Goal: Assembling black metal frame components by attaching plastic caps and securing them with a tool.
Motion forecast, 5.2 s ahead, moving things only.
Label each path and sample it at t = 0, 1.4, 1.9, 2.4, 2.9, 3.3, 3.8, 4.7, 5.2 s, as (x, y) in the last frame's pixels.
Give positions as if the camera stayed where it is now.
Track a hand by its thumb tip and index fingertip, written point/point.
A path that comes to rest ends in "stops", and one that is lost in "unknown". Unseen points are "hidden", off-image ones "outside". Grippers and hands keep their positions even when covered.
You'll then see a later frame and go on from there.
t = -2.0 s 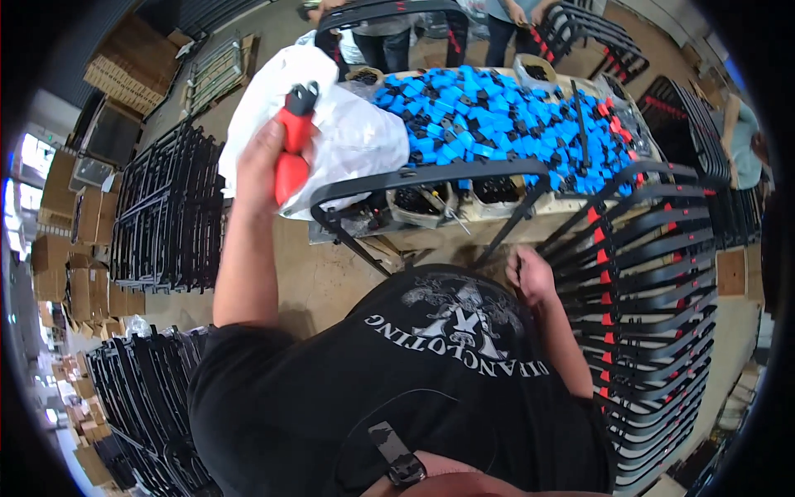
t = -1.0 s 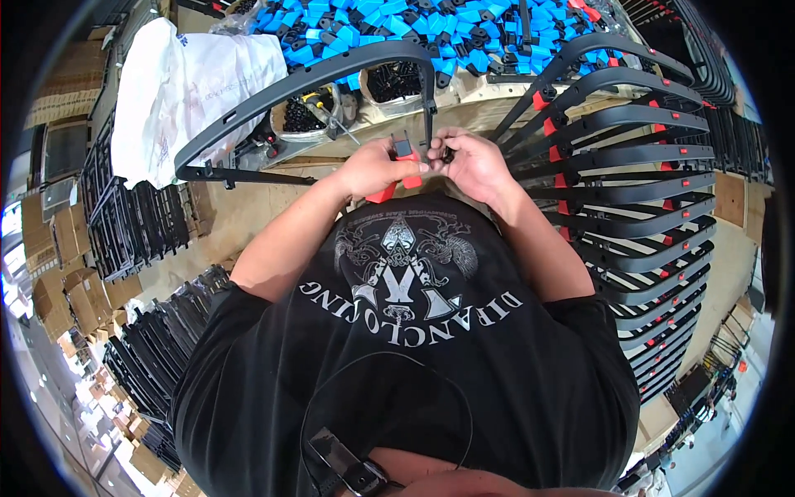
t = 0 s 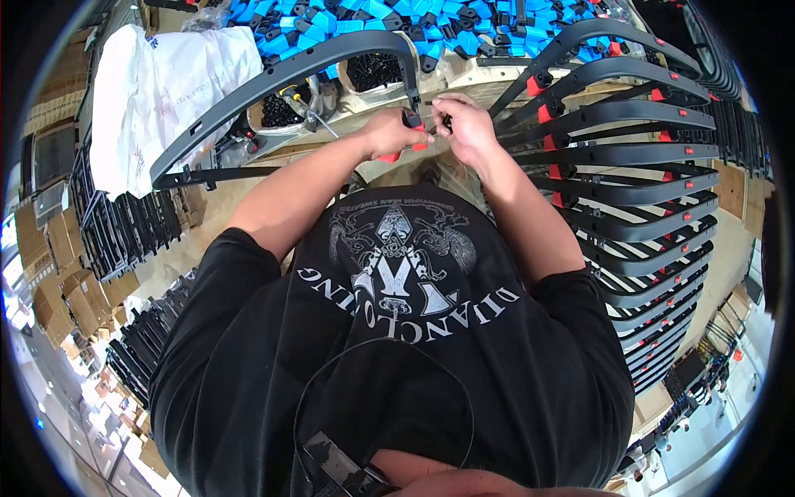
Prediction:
red and black plastic cap: (416, 130) (419, 110) (416, 100) (419, 102) (416, 107) stops
red and black plastic cap: (389, 157) (400, 149) (395, 148) (390, 148) (385, 148) (394, 144) (390, 139) stops
left hand: (431, 145)/(414, 134) (433, 118)/(424, 122) (417, 122)/(410, 112) (425, 146)/(432, 130) (398, 101)/(399, 112) stops
right hand: (436, 100)/(439, 101) (422, 84)/(425, 110) (469, 68)/(425, 98) (439, 80)/(405, 109) (423, 99)/(431, 99) stops

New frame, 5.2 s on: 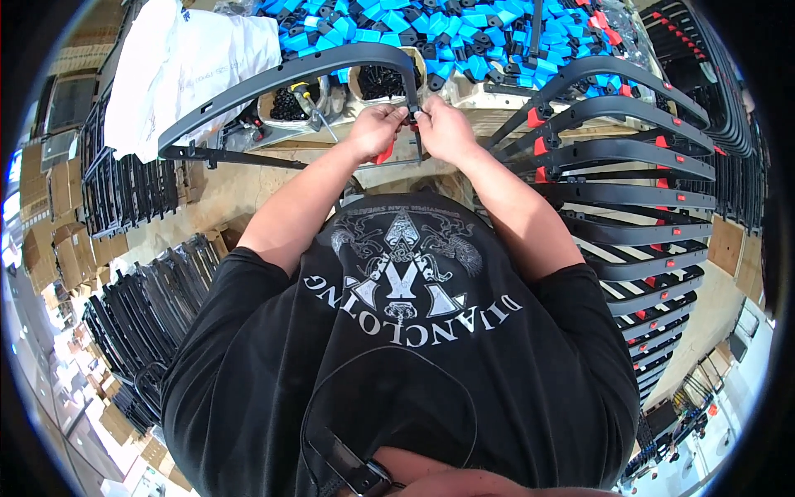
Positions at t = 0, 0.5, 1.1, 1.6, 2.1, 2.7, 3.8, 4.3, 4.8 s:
red and black plastic cap: (384, 153) (321, 165) (246, 185) (238, 186) (241, 171) (244, 169) (238, 166) (241, 163) (216, 166)
small black bolts and nuts: hidden (412, 154) (280, 160) (206, 172) (217, 168) (217, 163) (219, 162) (221, 164) (223, 186)
left hand: (405, 110)/(406, 125) (403, 163)/(399, 140) (223, 152)/(239, 145) (203, 178)/(214, 165) (214, 174)/(223, 161) (211, 166)/(218, 163) (212, 159)/(218, 161) (220, 161)/(225, 169) (221, 193)/(221, 184)
right hand: (419, 115)/(428, 114) (429, 117)/(399, 136) (239, 189)/(242, 187) (239, 187)/(236, 191) (227, 196)/(238, 181) (231, 186)/(241, 171) (228, 174)/(232, 168) (235, 172)/(243, 164) (230, 150)/(219, 164)

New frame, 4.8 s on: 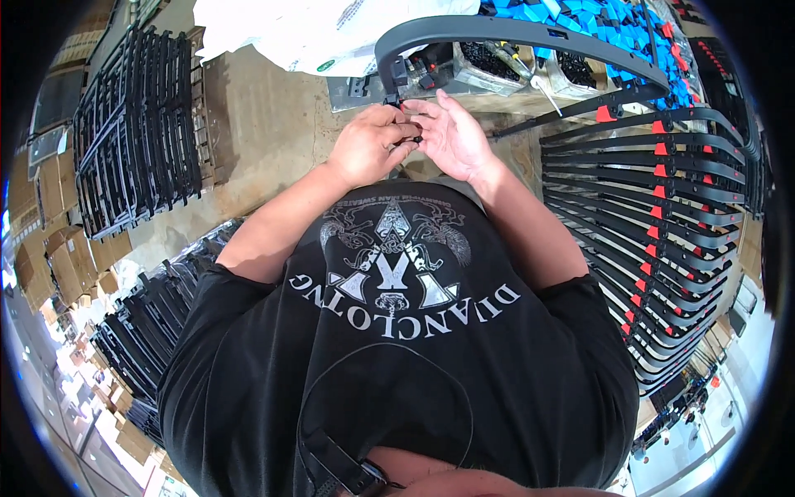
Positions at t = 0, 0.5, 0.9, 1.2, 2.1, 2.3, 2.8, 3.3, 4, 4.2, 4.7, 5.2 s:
metal ratchet wrench: (539, 81) (539, 81) (539, 81) (539, 81) (539, 81) (539, 81) (539, 81) (514, 96) (468, 127) (462, 137) (501, 132) (489, 157)
yellow and black T-handle hex key: (512, 58) (512, 58) (512, 58) (512, 58) (512, 58) (512, 58) (512, 58) (487, 74) (443, 106) (431, 116) (360, 131) (354, 106)
small black bolts and nuts: (416, 138) (405, 122) (405, 101) (406, 103) hidden hidden hidden hidden hidden hidden hidden hidden
left hand: (412, 147)/(415, 135) (406, 132)/(398, 123) (390, 108)/(380, 113) (389, 108)/(379, 115) unknown
right hand: (444, 91)/(407, 107) (415, 120)/(407, 120) (408, 105)/(404, 98) (410, 106)/(406, 98) (408, 88)/(405, 104) (402, 94)/(403, 104) (401, 94)/(399, 106) (482, 52)/(501, 51) (458, 140)/(463, 149) (458, 155)/(453, 158) (485, 147)/(487, 143) (481, 171)/(482, 170)

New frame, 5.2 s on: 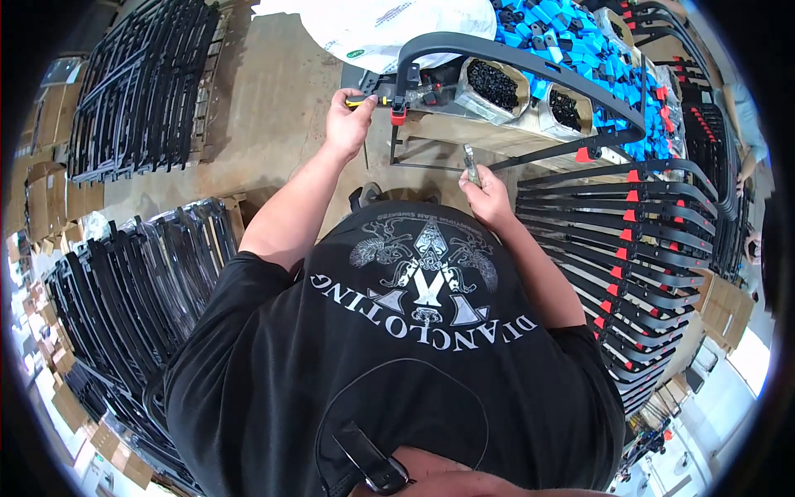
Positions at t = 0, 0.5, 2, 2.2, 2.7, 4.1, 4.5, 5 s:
metal ratchet wrench: (472, 170) (458, 174) (395, 154) (402, 153) (402, 151) (410, 125) (401, 155) (411, 125)
right hand: (462, 183)/(464, 183) (450, 189)/(453, 188) (404, 127)/(410, 129) (397, 131)/(402, 134) (390, 137)/(389, 143) (392, 145)/(396, 148) (398, 133)/(401, 141) (401, 139)/(406, 139)

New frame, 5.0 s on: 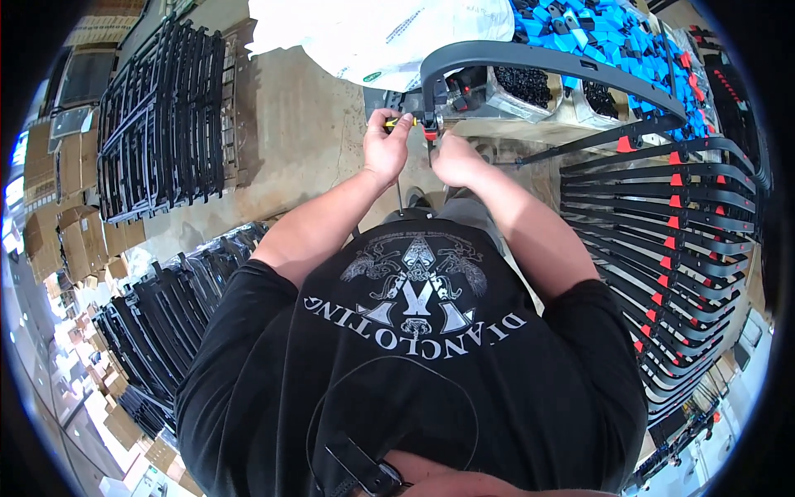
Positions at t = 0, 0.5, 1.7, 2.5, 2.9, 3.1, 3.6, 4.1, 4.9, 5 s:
metal ratchet wrench: (441, 139) (441, 175) (439, 150) (516, 182) (526, 164) (569, 144) (588, 162) (613, 166) (608, 165) (617, 175)
yellow and black T-handle hex key: (396, 122) (391, 126) (388, 127) (367, 140) (545, 146) (593, 159) (645, 158) (629, 132) stops
left hand: (404, 120)/(397, 122) (399, 120)/(393, 123) (413, 151)/(405, 152) (392, 138)/(381, 142) (540, 174)/(534, 166) (568, 163)/(558, 156) (610, 148)/(593, 128) (630, 151)/(622, 143) (614, 159)/(606, 158) (624, 156)/(619, 161)
right hand: (434, 154)/(438, 152) (425, 161)/(429, 172) (419, 170)/(428, 167) (508, 185)/(505, 176) (539, 144)/(522, 135) (584, 155)/(567, 144) (645, 155)/(642, 155) (636, 129)/(627, 130) stops

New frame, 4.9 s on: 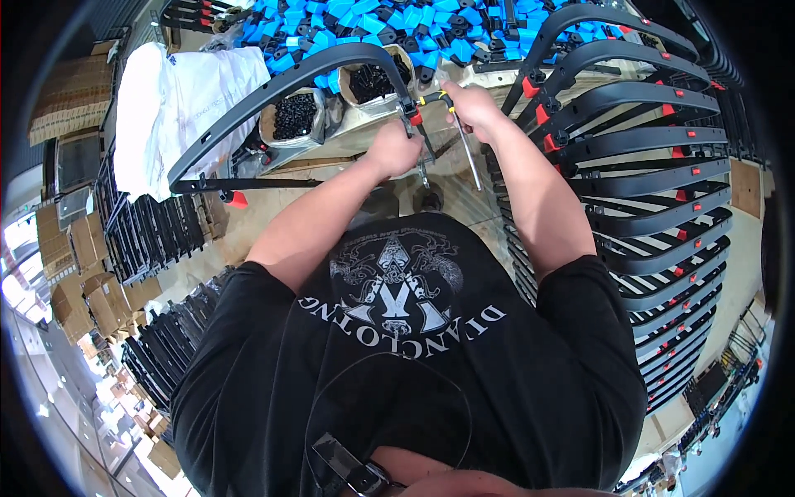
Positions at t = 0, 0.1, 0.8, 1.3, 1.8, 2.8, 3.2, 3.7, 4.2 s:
metal ratchet wrench: (415, 149) (419, 157) (416, 154) (400, 108) (417, 146) (422, 160) (422, 157) (333, 141) (283, 153)
yellow and black T-handle hex key: (442, 98) (444, 98) (448, 96) (453, 97) (452, 95) (452, 94) (454, 96) (444, 94) (406, 155)
left hand: (417, 140)/(414, 141) (420, 131)/(421, 139) (427, 144)/(424, 148) (417, 121)/(425, 130) (424, 142)/(412, 141) (426, 138)/(417, 139) (429, 143)/(404, 135) (349, 148)/(345, 142) (290, 164)/(272, 152)
right hand: (442, 86)/(443, 104) (443, 86)/(442, 101) (443, 89)/(447, 104) (431, 96)/(446, 105) (428, 96)/(447, 104) (431, 101)/(446, 103) (441, 137)/(453, 134) (428, 108)/(439, 88) (386, 167)/(392, 158)

